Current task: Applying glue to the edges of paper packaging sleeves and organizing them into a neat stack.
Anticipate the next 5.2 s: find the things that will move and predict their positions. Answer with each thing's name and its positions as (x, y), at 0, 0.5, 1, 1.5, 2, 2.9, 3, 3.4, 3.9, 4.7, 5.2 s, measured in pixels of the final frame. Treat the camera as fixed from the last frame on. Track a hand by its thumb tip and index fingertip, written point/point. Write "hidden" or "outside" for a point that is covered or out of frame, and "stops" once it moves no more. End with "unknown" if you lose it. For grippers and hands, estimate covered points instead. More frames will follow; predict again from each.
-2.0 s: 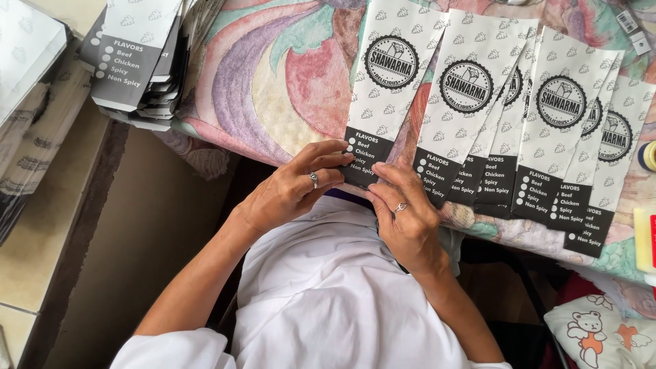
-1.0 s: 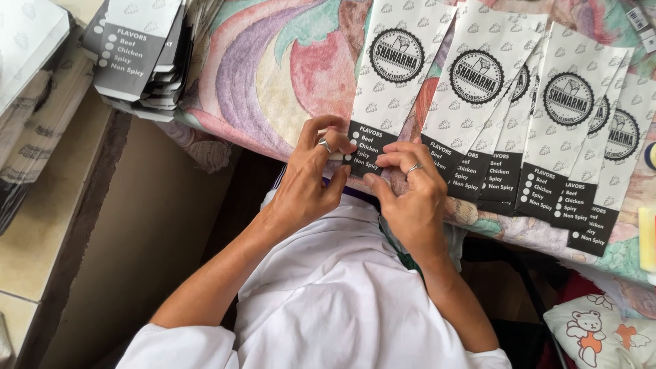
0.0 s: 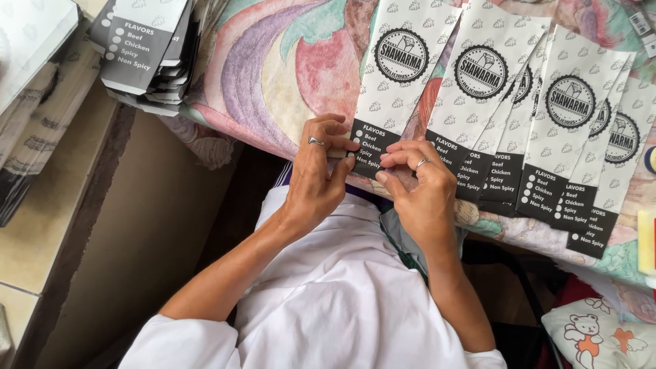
bunch of printed shawarma paper sleeves: (537, 127) (537, 127) (537, 127) (537, 127) (537, 127) (537, 127) (537, 127) (537, 127) (536, 128) (483, 131) (482, 140)
printed shawarma paper sleeve: (397, 85) (398, 83) (393, 83) (394, 83) (390, 86) (390, 86) (390, 86) (390, 86) (410, 74) hidden hidden
left hand: (348, 156)/(344, 133) (354, 156)/(338, 127) (350, 156)/(343, 128) (340, 148)/(349, 126) (425, 253)/(433, 233) (415, 255)/(430, 227) (402, 244)/(410, 232) (392, 256)/(406, 255) (449, 125)/(424, 60) (497, 116)/(450, 80) (515, 137)/(466, 103)
right hand: (377, 172)/(386, 167) (378, 169)/(384, 167) (375, 172)/(388, 168) (382, 175)/(392, 165) (443, 253)/(449, 237) (431, 269)/(444, 245) (434, 268)/(441, 251) (520, 279)/(530, 274) (549, 189)/(593, 168) (510, 162)/(552, 138) (506, 149)/(555, 129)

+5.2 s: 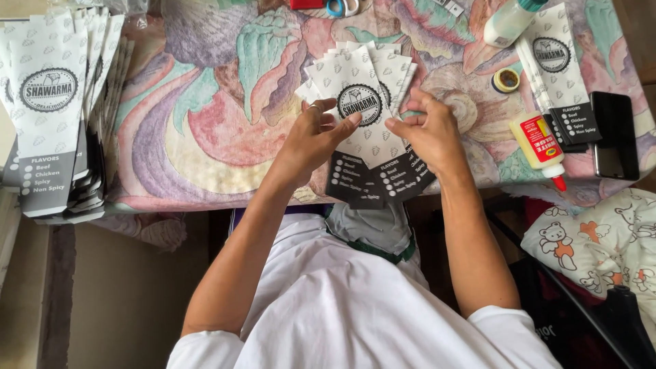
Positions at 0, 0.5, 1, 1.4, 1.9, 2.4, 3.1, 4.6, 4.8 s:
bunch of printed shawarma paper sleeves: (367, 125) (366, 125) (369, 126) (383, 101) (342, 84) (326, 82) (336, 95) (362, 165) (369, 173)
left hand: (363, 114)/(333, 104) (363, 120)/(339, 104) (357, 127)/(336, 110) (334, 121)/(324, 113) (328, 105)/(324, 97) (331, 103)/(315, 78) (325, 106)/(303, 107) (288, 127)/(282, 86) (299, 149)/(301, 91)
right hand: (386, 124)/(415, 93) (373, 126)/(392, 102) (364, 126)/(385, 106) (388, 111)/(402, 72) (384, 98)/(386, 74) (375, 113)/(368, 90) (426, 103)/(438, 108) (442, 215)/(435, 178) (391, 275)/(384, 263)

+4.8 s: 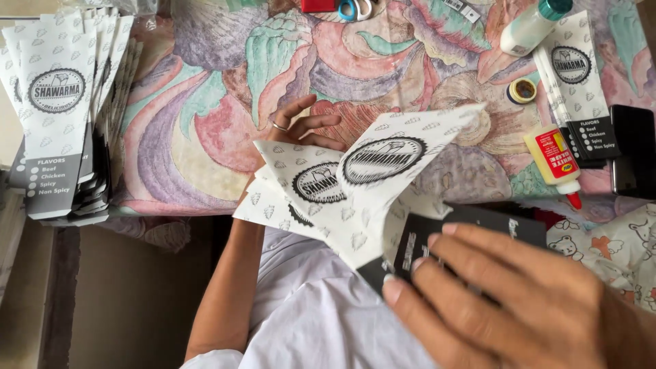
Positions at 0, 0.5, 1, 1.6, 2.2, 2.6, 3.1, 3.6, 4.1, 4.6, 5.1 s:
bunch of printed shawarma paper sleeves: (379, 195) (368, 211) (382, 151) (390, 149) (398, 159) (396, 160) (394, 167) (397, 167) (398, 160) (393, 161) (387, 165)
left hand: (307, 159)/(311, 99) (291, 170)/(269, 76) (331, 151)/(309, 125) (343, 161)/(317, 119) (346, 173)/(321, 125) (343, 174)/(316, 123) (346, 185)/(321, 124) (346, 186)/(318, 124) (341, 184)/(311, 135) (349, 184)/(318, 123) (343, 172)/(321, 125)
right hand: (398, 303)/(392, 292) (497, 347)/(450, 245) (432, 153)/(458, 122) (475, 152)/(494, 138) (515, 152)/(521, 144) (511, 184)/(519, 178) (494, 176)/(499, 172) (498, 158)/(507, 154) (520, 146)/(521, 147) (494, 155)/(497, 150) (509, 170)/(504, 146)

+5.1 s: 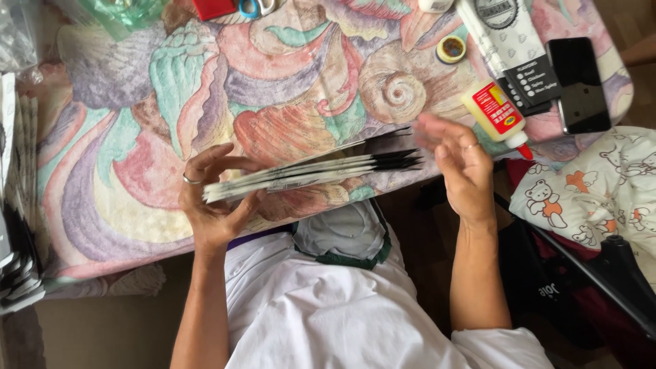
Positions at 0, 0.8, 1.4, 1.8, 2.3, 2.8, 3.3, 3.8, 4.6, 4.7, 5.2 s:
bunch of printed shawarma paper sleeves: (313, 170) (305, 182) (292, 189) (289, 185) (285, 184) (287, 187) (286, 186) (283, 183) (281, 197) (274, 215) (201, 367)
left hand: (268, 189)/(228, 147) (249, 192)/(229, 165) (246, 200)/(207, 161) (246, 196)/(209, 159) (244, 193)/(206, 157) (243, 197)/(206, 157) (246, 198)/(209, 158) (237, 193)/(205, 162) (231, 208)/(194, 176) (223, 232)/(172, 189) outside
right hand: (439, 145)/(431, 120) (384, 168)/(390, 139) (400, 168)/(400, 162) (401, 152)/(402, 152) (402, 148)/(391, 137) (394, 157)/(391, 150) (391, 152)/(389, 151) (374, 170)/(377, 154) (375, 176)/(377, 172) (383, 193)/(390, 181) (318, 343)/outside

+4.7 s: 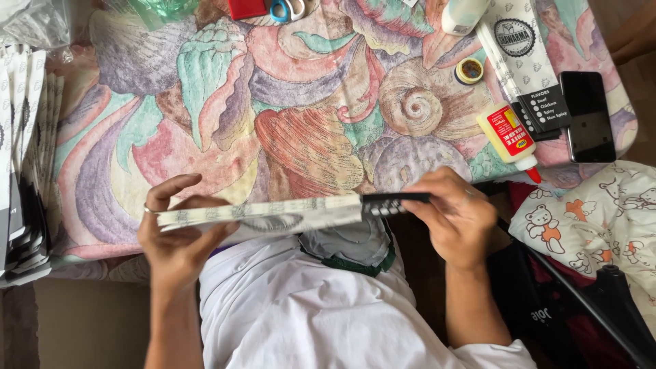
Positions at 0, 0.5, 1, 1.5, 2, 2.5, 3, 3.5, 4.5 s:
bunch of printed shawarma paper sleeves: (292, 212) outside outside outside (296, 351) (304, 322) (324, 196) (301, 181) hidden
left hand: (239, 224)/(195, 177) outside outside outside/(324, 365) (322, 333)/(337, 306) (344, 311)/(330, 305) (231, 219)/(213, 195) (258, 187)/(235, 165) outside
right hand: (399, 200)/(407, 189) (348, 334)/outside (370, 350)/(376, 350) outside (343, 338)/(333, 281) (371, 309)/(367, 257) (438, 173)/(464, 162) (374, 173)/(374, 154) unknown

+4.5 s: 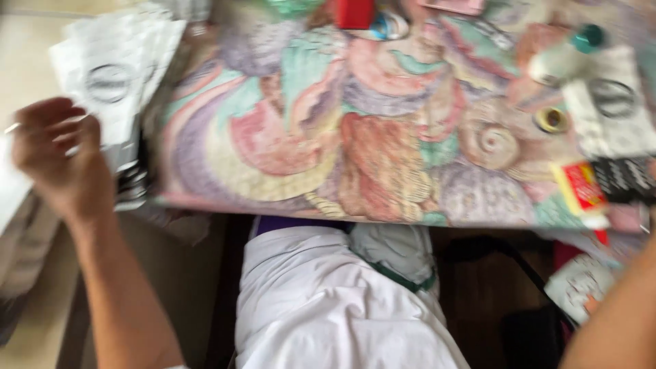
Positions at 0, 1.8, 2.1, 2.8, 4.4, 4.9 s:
printed shawarma paper sleeve: hidden (316, 128) (316, 128) (326, 132) (374, 120) (378, 125)

